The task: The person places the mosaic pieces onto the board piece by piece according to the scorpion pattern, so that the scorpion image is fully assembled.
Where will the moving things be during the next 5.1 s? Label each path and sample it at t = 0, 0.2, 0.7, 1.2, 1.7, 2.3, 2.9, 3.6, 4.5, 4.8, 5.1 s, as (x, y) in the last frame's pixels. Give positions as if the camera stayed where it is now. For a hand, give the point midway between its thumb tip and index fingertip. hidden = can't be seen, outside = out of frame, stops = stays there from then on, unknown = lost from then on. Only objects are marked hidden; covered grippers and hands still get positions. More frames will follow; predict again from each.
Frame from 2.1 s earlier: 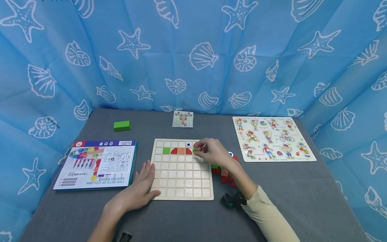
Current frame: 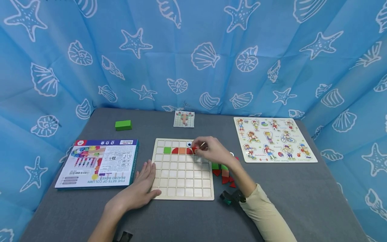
red quarter-circle tile: (194, 149) (185, 147) (171, 142) (168, 143) stops
red quarter-circle tile: (217, 173) (217, 173) (217, 173) (217, 173) (217, 173) (217, 173) (217, 173) (217, 173) (194, 160) (178, 155) (166, 148)
right hand: (198, 150) (188, 146) (173, 140) (170, 141) (173, 143) (188, 146) (218, 165) (220, 175) (197, 161) (182, 154) (169, 147)

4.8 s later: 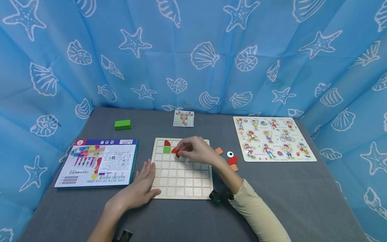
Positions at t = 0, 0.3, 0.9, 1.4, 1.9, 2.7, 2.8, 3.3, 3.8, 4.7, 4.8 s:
red quarter-circle tile: (178, 154) (166, 147) (159, 147) stops
green square tile: (224, 165) (224, 165) (224, 165) (224, 165) (224, 165) (224, 165) (224, 165) (224, 165) (223, 164) (183, 157) (179, 157)
right hand: (181, 153) (169, 147) (161, 147) (162, 150) (170, 152) (208, 158) (213, 159) (226, 165) (225, 163) (188, 158) (184, 158)

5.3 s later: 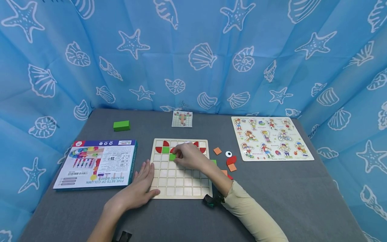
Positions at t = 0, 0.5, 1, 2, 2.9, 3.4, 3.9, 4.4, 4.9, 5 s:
green square tile: (214, 162) hidden hidden (213, 161) (188, 157) stops
right hand: (178, 158) (184, 157) (206, 158) (216, 161) (192, 159) (194, 158) (192, 158) (202, 158) (222, 156) (226, 155)

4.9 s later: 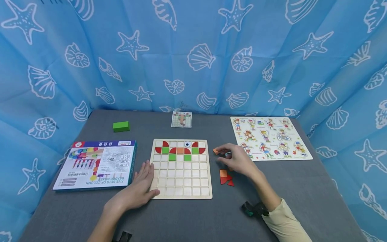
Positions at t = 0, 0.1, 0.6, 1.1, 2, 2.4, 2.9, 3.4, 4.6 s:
round white eye tile: (228, 155) (228, 155) (228, 153) (223, 151) (184, 145) (174, 143) stops
right hand: (221, 156) (225, 155) (230, 154) (224, 152) (187, 147) (177, 145) (175, 144) (179, 144) (220, 156)

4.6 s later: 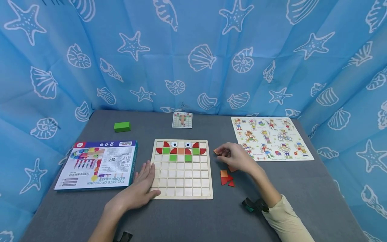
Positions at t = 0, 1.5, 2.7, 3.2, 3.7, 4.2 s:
red quarter-circle tile: hidden (222, 161) (189, 165) stops
right hand: (221, 156) (224, 163) (192, 166) (191, 166) (211, 162) (236, 159)

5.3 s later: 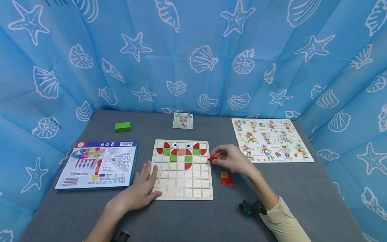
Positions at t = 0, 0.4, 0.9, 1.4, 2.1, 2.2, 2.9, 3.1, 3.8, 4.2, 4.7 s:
red quarter-circle tile: (213, 159) (194, 158) (175, 162) (174, 165) stops
orange square tile: (218, 152) (218, 152) (218, 152) (218, 152) (218, 152) (218, 152) (217, 153) (217, 153) (218, 154) (211, 154) (196, 156)
right hand: (216, 160) (196, 161) (177, 164) (174, 166) (177, 166) (180, 165) (213, 155) (218, 153) (221, 154) (214, 152) (199, 157)

